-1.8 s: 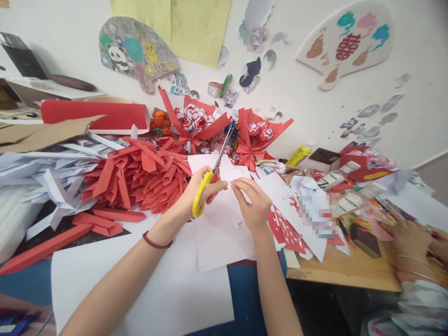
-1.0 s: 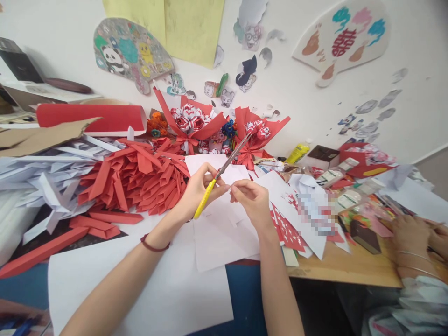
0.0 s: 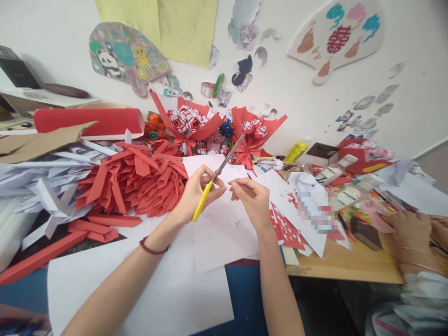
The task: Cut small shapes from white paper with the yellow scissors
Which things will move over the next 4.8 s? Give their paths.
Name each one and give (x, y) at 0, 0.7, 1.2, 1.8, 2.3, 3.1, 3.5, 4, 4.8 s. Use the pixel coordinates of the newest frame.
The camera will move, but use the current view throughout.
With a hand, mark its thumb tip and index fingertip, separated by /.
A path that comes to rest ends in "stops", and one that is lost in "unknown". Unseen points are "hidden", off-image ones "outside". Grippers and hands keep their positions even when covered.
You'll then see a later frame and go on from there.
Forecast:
yellow-handled scissors: (215, 176) (212, 174) (214, 177) (213, 175) (216, 177) (213, 174) (213, 174) (220, 183) (221, 185)
tiny white paper piece: (228, 186) (228, 187) (228, 188) (225, 187) (228, 186) (226, 187) (226, 186) (245, 179) (247, 178)
right hand: (233, 184)/(231, 185) (232, 188)/(231, 188) (231, 188)/(230, 189) (229, 188)/(228, 187) (230, 187)/(228, 187) (229, 188)/(229, 188) (228, 189)/(228, 188) (248, 178)/(247, 178) (246, 181)/(247, 179)

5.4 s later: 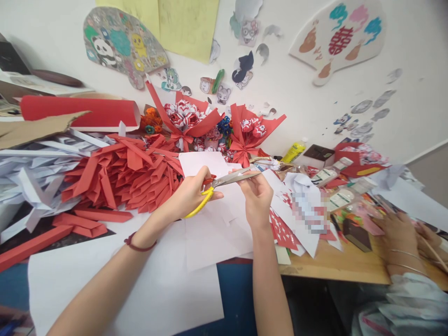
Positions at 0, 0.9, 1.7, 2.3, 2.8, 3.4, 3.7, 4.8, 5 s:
yellow-handled scissors: (217, 182) (217, 183) (218, 183) (219, 183) (219, 182) (208, 170) (201, 164) stops
tiny white paper piece: (243, 176) (242, 176) (240, 174) (239, 174) (238, 173) (225, 178) (220, 181) stops
left hand: (223, 194)/(208, 186) (223, 193)/(209, 185) (224, 193)/(209, 186) (226, 193)/(210, 186) (225, 192)/(209, 187) (218, 177)/(205, 176) (217, 177)/(199, 171) stops
right hand: (241, 178)/(243, 177) (241, 178)/(241, 176) (241, 176)/(241, 172) (241, 175)/(240, 174) (240, 176)/(240, 175) (235, 176)/(233, 177) (224, 181)/(223, 182) (222, 183)/(221, 182) (221, 184)/(220, 183)

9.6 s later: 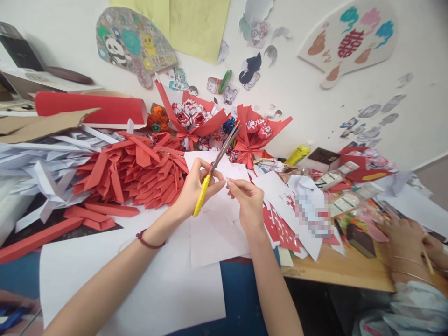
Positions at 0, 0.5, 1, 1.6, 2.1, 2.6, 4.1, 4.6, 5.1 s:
yellow-handled scissors: (213, 168) (212, 167) (216, 167) (220, 175) (222, 180) stops
tiny white paper piece: (227, 181) (225, 183) (246, 175) (250, 172) (252, 174) stops
left hand: (228, 182)/(210, 173) (228, 181)/(210, 174) (222, 177)/(210, 172) (222, 184)/(213, 177) (225, 191)/(213, 182) (226, 193)/(212, 183) stops
right hand: (228, 183)/(228, 181) (227, 183)/(226, 183) (248, 176)/(248, 175) stops

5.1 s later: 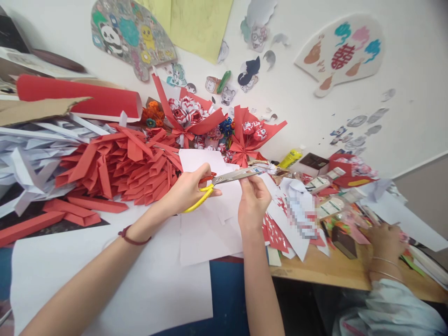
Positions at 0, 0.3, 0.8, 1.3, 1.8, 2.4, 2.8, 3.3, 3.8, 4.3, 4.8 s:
yellow-handled scissors: (218, 179) (218, 180) (219, 180) (218, 176) (211, 167) (209, 171) (214, 180) stops
tiny white paper piece: (246, 175) (245, 175) (244, 175) (241, 171) (233, 177) (221, 178) (240, 176) stops
left hand: (222, 192)/(206, 183) (224, 191)/(207, 183) (224, 192)/(208, 184) (222, 185)/(209, 182) (216, 175)/(206, 173) (219, 183)/(207, 175) (221, 190)/(209, 178) (219, 191)/(208, 181) stops
right hand: (244, 177)/(245, 176) (245, 178)/(245, 176) (244, 177)/(243, 175) (244, 178)/(243, 176) (235, 178)/(236, 177) (226, 181)/(227, 181) (236, 179)/(239, 171) stops

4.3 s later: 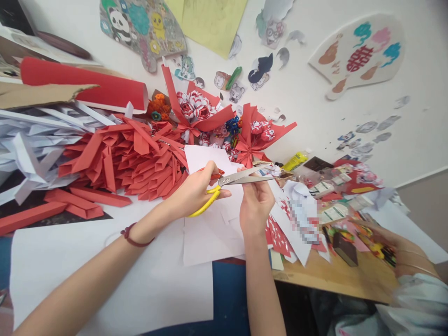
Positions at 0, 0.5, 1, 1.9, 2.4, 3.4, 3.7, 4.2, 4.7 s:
yellow-handled scissors: (223, 181) (224, 180) (224, 181) (224, 180) (225, 181) (221, 174) (213, 164) (215, 165) (217, 168)
tiny white paper piece: (249, 179) (249, 179) (249, 180) (247, 179) (246, 179) (244, 175) (238, 174) (227, 179) (224, 180)
left hand: (229, 192)/(216, 181) (229, 193)/(215, 179) (230, 193)/(215, 180) (231, 193)/(215, 181) (231, 193)/(216, 181) (230, 184)/(215, 178) (227, 174)/(211, 171) (230, 180)/(214, 171) (225, 181)/(211, 172)
right hand: (245, 179)/(247, 172) (245, 179)/(247, 171) (245, 179)/(248, 172) (246, 180)/(248, 175) (244, 179)/(247, 174) (246, 179)/(246, 179) (244, 179)/(244, 179) (228, 182)/(228, 183) (226, 184)/(225, 184)

